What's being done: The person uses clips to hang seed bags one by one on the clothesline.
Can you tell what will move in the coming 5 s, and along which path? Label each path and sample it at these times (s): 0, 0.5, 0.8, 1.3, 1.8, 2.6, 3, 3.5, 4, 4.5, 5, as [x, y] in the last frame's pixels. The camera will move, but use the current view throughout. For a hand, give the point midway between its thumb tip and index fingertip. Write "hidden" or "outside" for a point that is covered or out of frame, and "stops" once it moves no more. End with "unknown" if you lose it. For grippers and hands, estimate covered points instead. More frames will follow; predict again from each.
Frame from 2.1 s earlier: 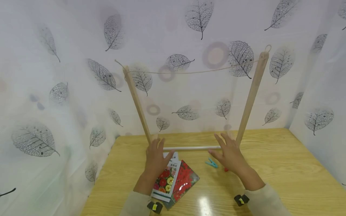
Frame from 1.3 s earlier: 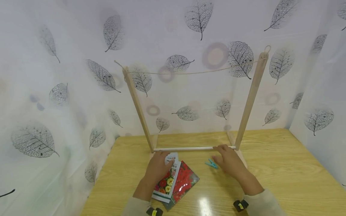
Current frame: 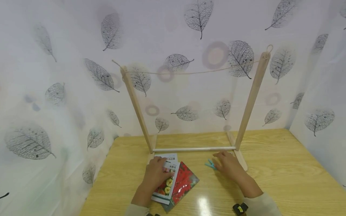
seed packet with multicolored flowers: [166, 181] [166, 181] [166, 180] [166, 180] [166, 181] [165, 183] [167, 182] [169, 180] [170, 178] [169, 176] [168, 174]
left hand: [170, 167] [166, 166] [166, 167] [166, 167] [164, 166] [161, 163] [161, 165] [162, 165] [161, 162] [161, 159] [160, 157]
right hand: [214, 161] [212, 165] [211, 167] [212, 169] [213, 170] [211, 166] [211, 165] [212, 164] [212, 164] [210, 164] [209, 162]

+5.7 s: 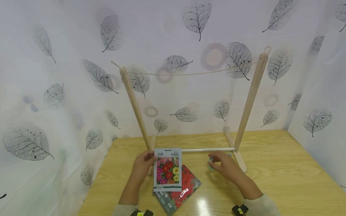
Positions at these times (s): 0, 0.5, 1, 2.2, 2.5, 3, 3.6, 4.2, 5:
seed packet with multicolored flowers: [168, 170] [167, 167] [166, 166] [162, 163] [162, 161] [161, 159] [163, 155] [162, 153] [162, 153]
turquoise clothespin: [211, 163] [210, 163] [210, 161] [211, 156] [211, 155] [211, 151] [208, 147] [210, 144] [209, 140]
left hand: [156, 156] [154, 154] [154, 153] [150, 151] [149, 149] [148, 147] [149, 143] [148, 141] [147, 141]
right hand: [208, 160] [208, 160] [208, 158] [209, 154] [209, 152] [210, 150] [207, 147] [209, 144] [209, 142]

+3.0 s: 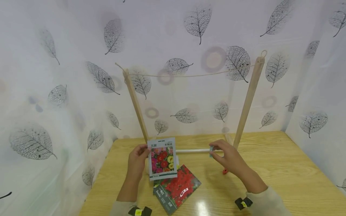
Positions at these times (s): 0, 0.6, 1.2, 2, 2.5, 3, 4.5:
seed packet with multicolored flowers: [162, 159] [164, 155] [163, 153] [162, 153] [163, 152] [162, 151] [160, 144]
turquoise clothespin: [211, 151] [208, 147] [210, 144] [209, 140] [210, 138] [209, 134] [204, 123]
left hand: [149, 148] [150, 143] [149, 142] [148, 141] [149, 141] [148, 140] [144, 133]
right hand: [210, 150] [207, 147] [209, 145] [209, 142] [209, 138] [209, 135] [203, 124]

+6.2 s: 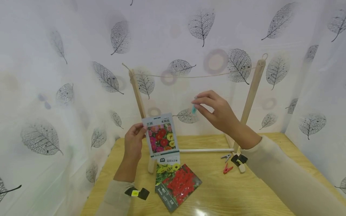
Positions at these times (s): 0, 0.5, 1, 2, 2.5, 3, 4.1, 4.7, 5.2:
seed packet with multicolored flowers: [161, 136] [161, 135] [161, 134] [159, 128] [159, 125] [159, 121] [156, 114] [156, 111] [156, 111]
turquoise clothespin: [195, 108] [190, 102] [187, 96] [181, 88] [175, 80] [167, 72] [157, 68] [154, 69] [152, 70]
left hand: [145, 125] [145, 125] [145, 123] [144, 117] [144, 114] [144, 111] [140, 103] [139, 100] [140, 99]
right hand: [194, 105] [190, 100] [187, 94] [180, 85] [176, 77] [169, 68] [158, 62] [154, 63] [151, 64]

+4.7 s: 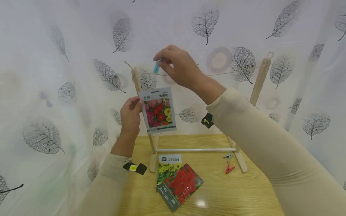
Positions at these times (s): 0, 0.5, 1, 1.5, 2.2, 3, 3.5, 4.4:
seed packet with multicolored flowers: [158, 110] [159, 110] [159, 109] [159, 109] [158, 105] [157, 104] stops
turquoise clothespin: [157, 68] [155, 69] [154, 73] [154, 78] stops
left hand: [142, 99] [143, 98] [143, 97] [143, 96] [142, 93] [141, 92] [139, 93] [139, 95]
right hand: [157, 62] [154, 63] [152, 66] [151, 71] [152, 73] [152, 74] [151, 75] [158, 73]

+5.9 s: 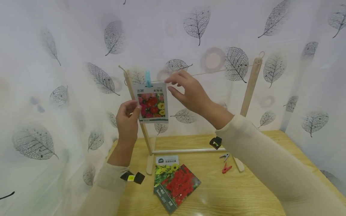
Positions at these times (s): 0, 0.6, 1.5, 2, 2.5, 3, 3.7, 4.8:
left hand: [138, 104] [140, 106] [144, 112] [147, 115] [148, 118] [149, 120] [152, 124] [156, 132]
right hand: [167, 85] [174, 91] [185, 99] [191, 104] [193, 109] [196, 112] [201, 118] [206, 126]

